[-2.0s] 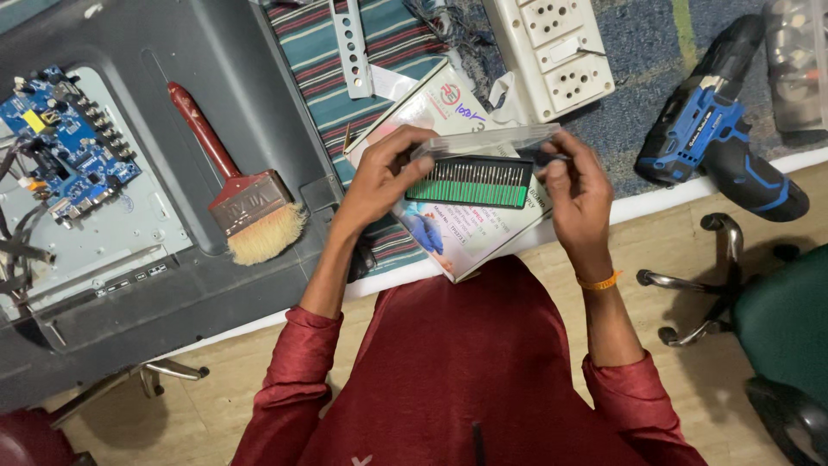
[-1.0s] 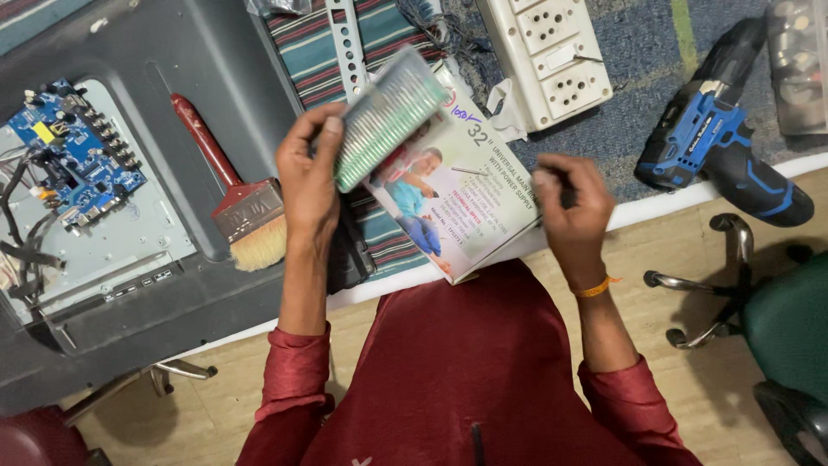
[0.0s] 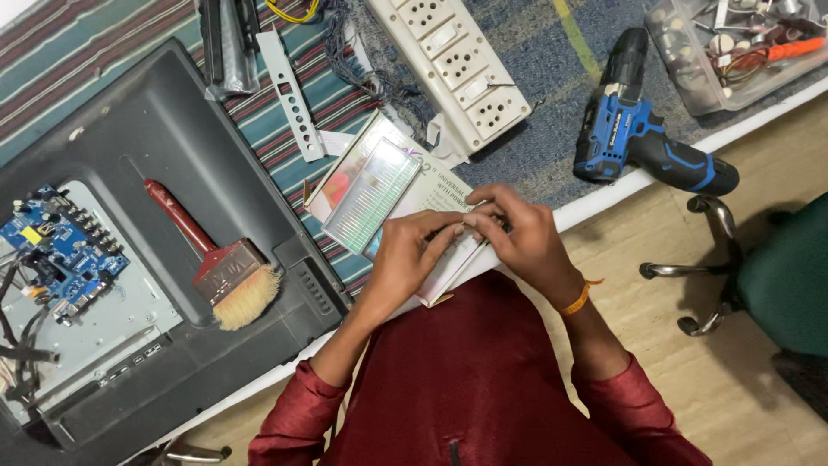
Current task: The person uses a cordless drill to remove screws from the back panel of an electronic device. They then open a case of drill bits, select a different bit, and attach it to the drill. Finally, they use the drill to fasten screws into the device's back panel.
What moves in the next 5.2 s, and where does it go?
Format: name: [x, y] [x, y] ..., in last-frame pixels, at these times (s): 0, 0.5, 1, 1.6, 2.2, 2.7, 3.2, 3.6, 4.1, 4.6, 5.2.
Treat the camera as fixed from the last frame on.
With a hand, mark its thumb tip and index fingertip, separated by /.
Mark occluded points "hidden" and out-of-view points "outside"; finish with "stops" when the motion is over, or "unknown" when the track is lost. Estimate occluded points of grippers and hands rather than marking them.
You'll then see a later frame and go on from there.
blue and black cordless drill: [621, 126] [621, 126] [621, 126] [627, 119] [623, 147] [580, 261] [541, 252] [525, 250] [502, 278] [495, 275] [492, 276]
thin metal drill bit: [464, 224] [463, 211] [459, 214] [440, 204] [434, 199] [399, 173] [428, 173] [433, 166] [427, 180] [421, 183] [420, 177]
left hand: [457, 228]/[463, 213] [451, 214]/[461, 211] [452, 218]/[460, 217] [433, 208]/[447, 190] [429, 190]/[441, 179] [390, 149]/[403, 152] [408, 159]/[429, 163] [417, 159]/[432, 160] [408, 169]/[440, 179] [403, 167]/[434, 179] [404, 161]/[432, 177]
right hand: [471, 215]/[473, 198] [476, 209]/[467, 200] [469, 205]/[475, 210] [623, 171]/[657, 113] [624, 192]/[660, 144] [560, 304]/[550, 261] [510, 287]/[508, 264] [494, 288]/[496, 268] [465, 295]/[519, 257] [473, 292]/[519, 259] [478, 286]/[515, 255]

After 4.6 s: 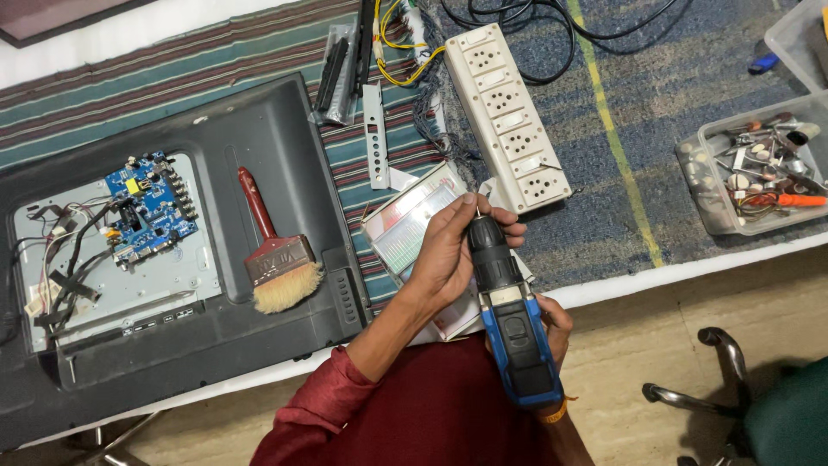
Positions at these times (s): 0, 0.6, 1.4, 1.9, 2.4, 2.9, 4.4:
blue and black cordless drill: [511, 321] [508, 320] [504, 324] [479, 337] [310, 414] [260, 403] [241, 386]
thin metal drill bit: [477, 210] [477, 206] [472, 201] [432, 203] [294, 304] [258, 319] [243, 307]
left hand: [468, 194]/[489, 209] [468, 191]/[487, 209] [501, 213]/[499, 218] [440, 283]/[491, 237] [309, 344]/[321, 314] [275, 341]/[277, 326] [259, 354]/[270, 336]
right hand: [489, 328]/[539, 304] [496, 323]/[536, 298] [495, 316]/[535, 294] [465, 337]/[522, 298] [387, 387]/[370, 361] [319, 398]/[265, 364] [304, 376]/[255, 345]

